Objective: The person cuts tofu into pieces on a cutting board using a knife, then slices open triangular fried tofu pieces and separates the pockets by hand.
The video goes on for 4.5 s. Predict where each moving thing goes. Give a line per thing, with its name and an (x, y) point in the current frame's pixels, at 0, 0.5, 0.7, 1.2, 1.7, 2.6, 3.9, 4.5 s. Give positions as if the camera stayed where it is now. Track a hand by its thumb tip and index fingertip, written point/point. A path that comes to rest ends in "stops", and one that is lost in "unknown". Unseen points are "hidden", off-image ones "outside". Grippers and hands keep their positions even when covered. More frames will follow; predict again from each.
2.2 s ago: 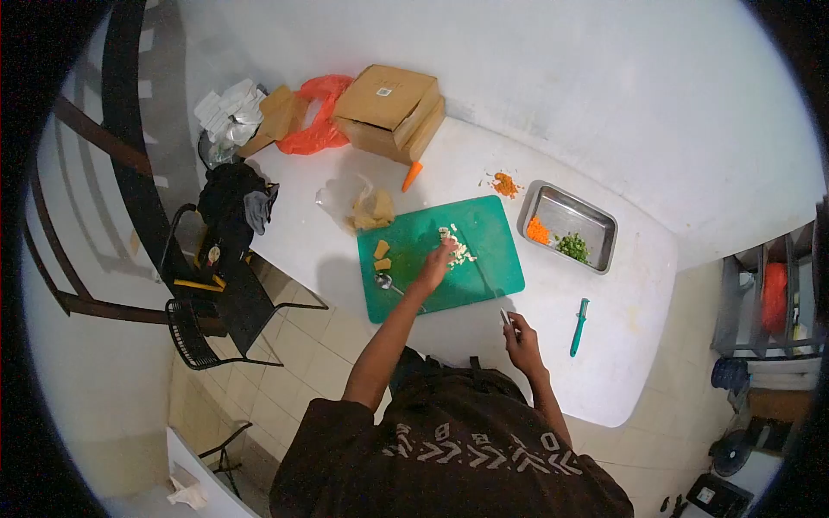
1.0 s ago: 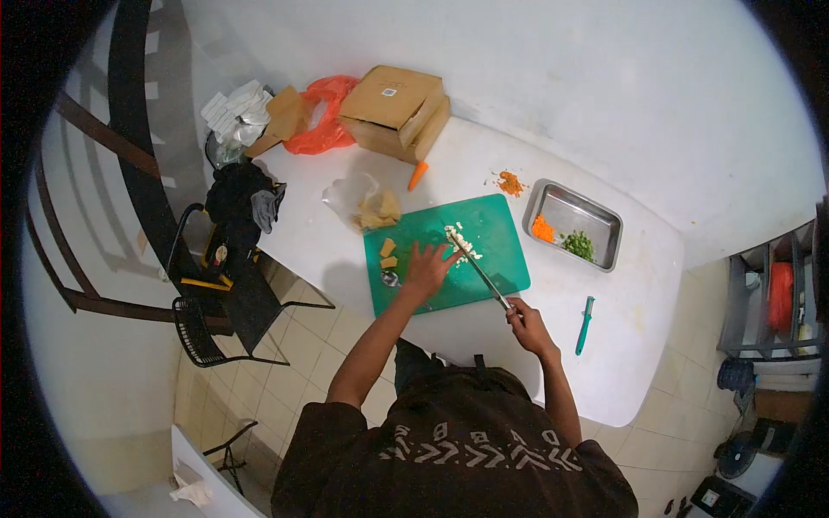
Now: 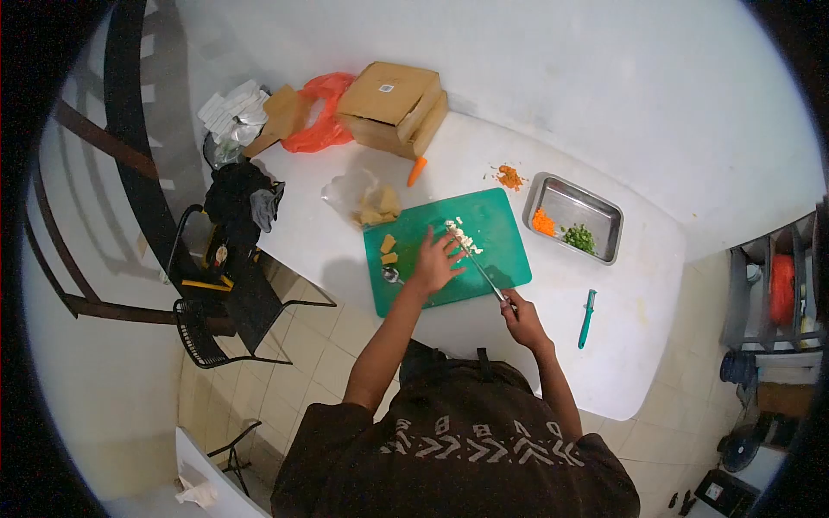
kitchen knife: (486, 276) (496, 273) (493, 270) (483, 284) (476, 298) (456, 293) (476, 275) (474, 276)
triangular fried tofu piece: hidden hidden (437, 270) (437, 267) (438, 268) (439, 266) (434, 255) (434, 253)
left hand: (439, 230)/(457, 231) (410, 233)/(441, 231) (429, 254)/(424, 244) (436, 276)/(431, 266) (435, 276)/(431, 264) (435, 270)/(430, 263) (432, 258)/(431, 251) (428, 254)/(435, 244)
right hand: (505, 301)/(504, 291) (505, 299)/(504, 291) (504, 297)/(506, 285) (494, 309)/(497, 298) (485, 316)/(487, 306) (478, 325)/(467, 300) (491, 312)/(491, 286) (488, 316)/(487, 289)

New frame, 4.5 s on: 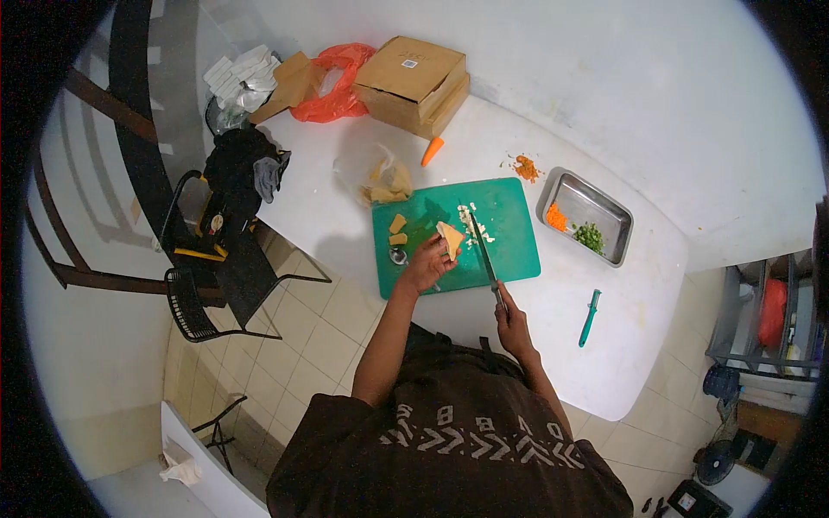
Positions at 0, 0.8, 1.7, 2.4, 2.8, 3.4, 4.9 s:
kitchen knife: (488, 265) (483, 266) (482, 265) (481, 265) (478, 264) (479, 265) (466, 272)
triangular fried tofu piece: (449, 238) (446, 242) (436, 247) (436, 244) (442, 244) (440, 240) (429, 241)
left hand: (443, 239)/(451, 229) (435, 238)/(447, 233) (431, 238)/(443, 235) (434, 248)/(440, 239) (436, 244)/(435, 232) (437, 245)/(432, 230) (409, 234)/(423, 232)
right hand: (500, 308)/(501, 281) (497, 309)/(496, 283) (497, 308)/(496, 282) (496, 309)/(495, 283) (495, 309)/(494, 283) (495, 310)/(494, 284) (487, 313)/(484, 287)

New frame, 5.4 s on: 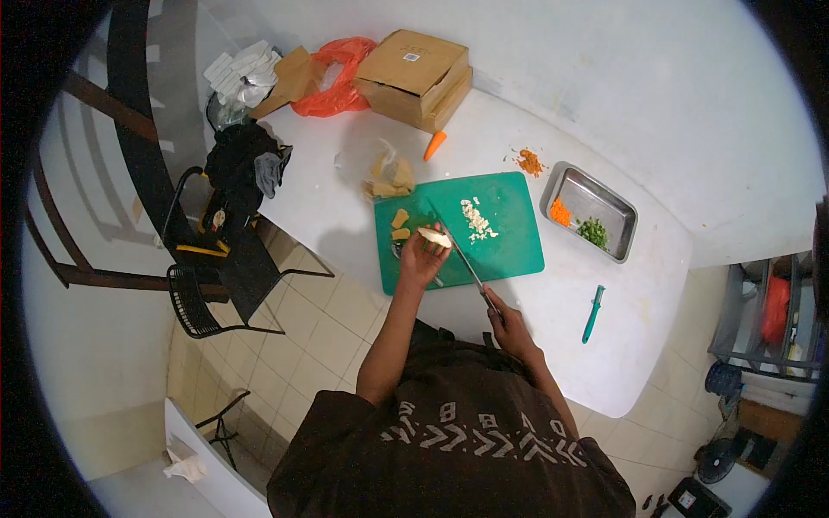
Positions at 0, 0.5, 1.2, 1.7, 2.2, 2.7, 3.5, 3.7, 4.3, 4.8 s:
triangular fried tofu piece: (435, 237) (433, 235) (450, 235) stops
left hand: (416, 229)/(428, 226) (418, 231)/(429, 226) (448, 235)/(443, 221) stops
right hand: (492, 313)/(488, 288) (491, 312)/(487, 286) (497, 308)/(497, 281) (491, 303)/(488, 277) (487, 301)/(482, 276) stops

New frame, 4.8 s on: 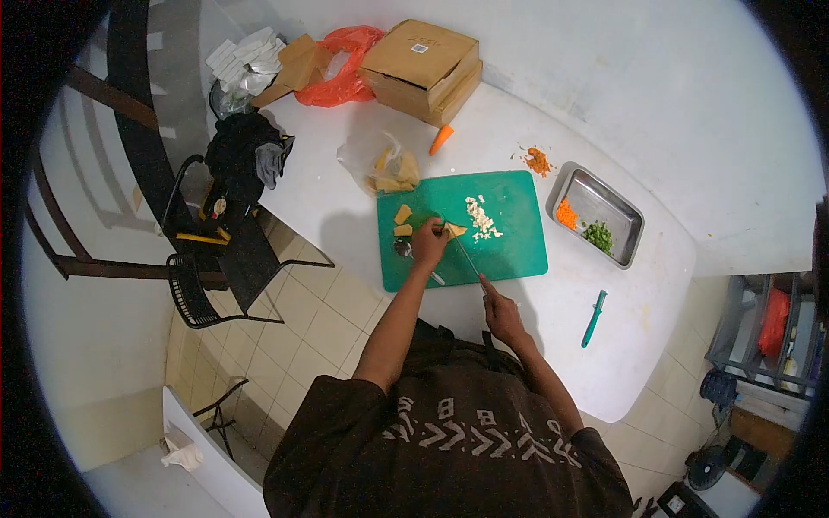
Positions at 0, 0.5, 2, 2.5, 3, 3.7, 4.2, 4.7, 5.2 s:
kitchen knife: (471, 264) (477, 263) (472, 267) (475, 264) (476, 258) (469, 251) (476, 256) (467, 248) (468, 249)
right hand: (487, 300)/(484, 273) (488, 299)/(489, 273) (487, 299)/(483, 274) (493, 297)/(487, 273) (501, 291)/(489, 264) (492, 281)/(480, 254) (500, 287)/(488, 261) (491, 279)/(479, 250) (490, 277)/(480, 251)

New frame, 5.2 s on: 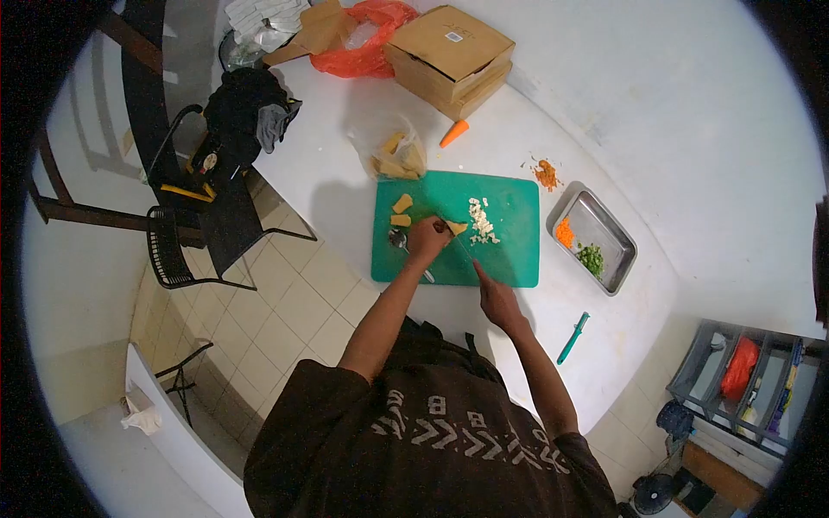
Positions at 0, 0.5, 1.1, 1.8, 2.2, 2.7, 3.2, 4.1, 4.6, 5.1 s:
kitchen knife: (466, 253) (460, 245) (470, 265) (465, 266) (472, 277) (461, 255) (463, 264) (466, 257) (455, 245) (445, 238)
small fried tofu wedge with white face: hidden hidden hidden (446, 235) (444, 237) (443, 235) (444, 236) (442, 216) (444, 210) (439, 203)
left hand: (451, 230)/(443, 227) (453, 237)/(444, 227) (451, 236)/(442, 229) (446, 239)/(439, 229) (442, 240)/(436, 228) (440, 241)/(437, 233) (446, 245)/(439, 229) (438, 212)/(448, 207) (442, 206)/(452, 201) (439, 198)/(449, 194)
right hand: (483, 284)/(478, 257) (475, 275)/(470, 249) (486, 305)/(483, 277) (479, 303)/(478, 275) (485, 319)/(484, 292) (473, 292)/(472, 268) (473, 300)/(474, 275) (471, 304)/(477, 275) (456, 295)/(464, 266) (447, 287)/(456, 259)

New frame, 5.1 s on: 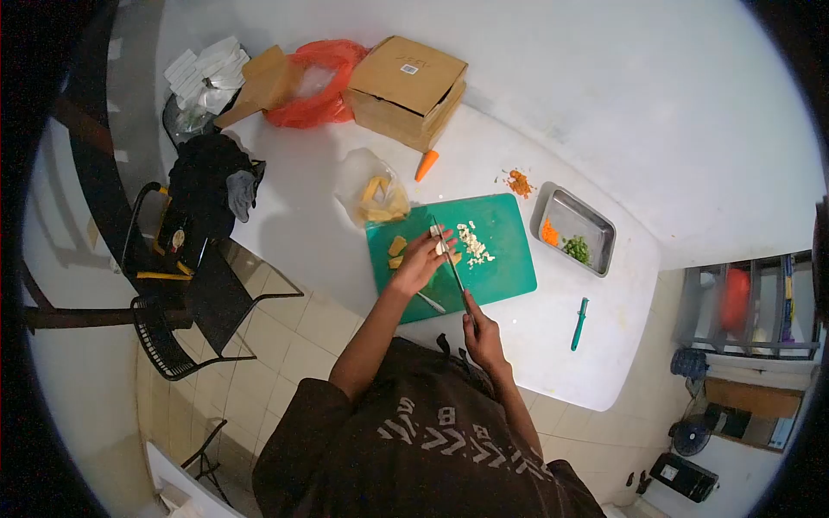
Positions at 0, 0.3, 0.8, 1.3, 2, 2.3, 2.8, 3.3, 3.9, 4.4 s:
left hand: (437, 236)/(444, 229) (438, 234)/(447, 224) (435, 234)/(442, 226) (432, 230)/(438, 222) (428, 227)/(434, 217) (430, 228)/(437, 219) (419, 225)/(428, 218) (421, 225)/(432, 218) stops

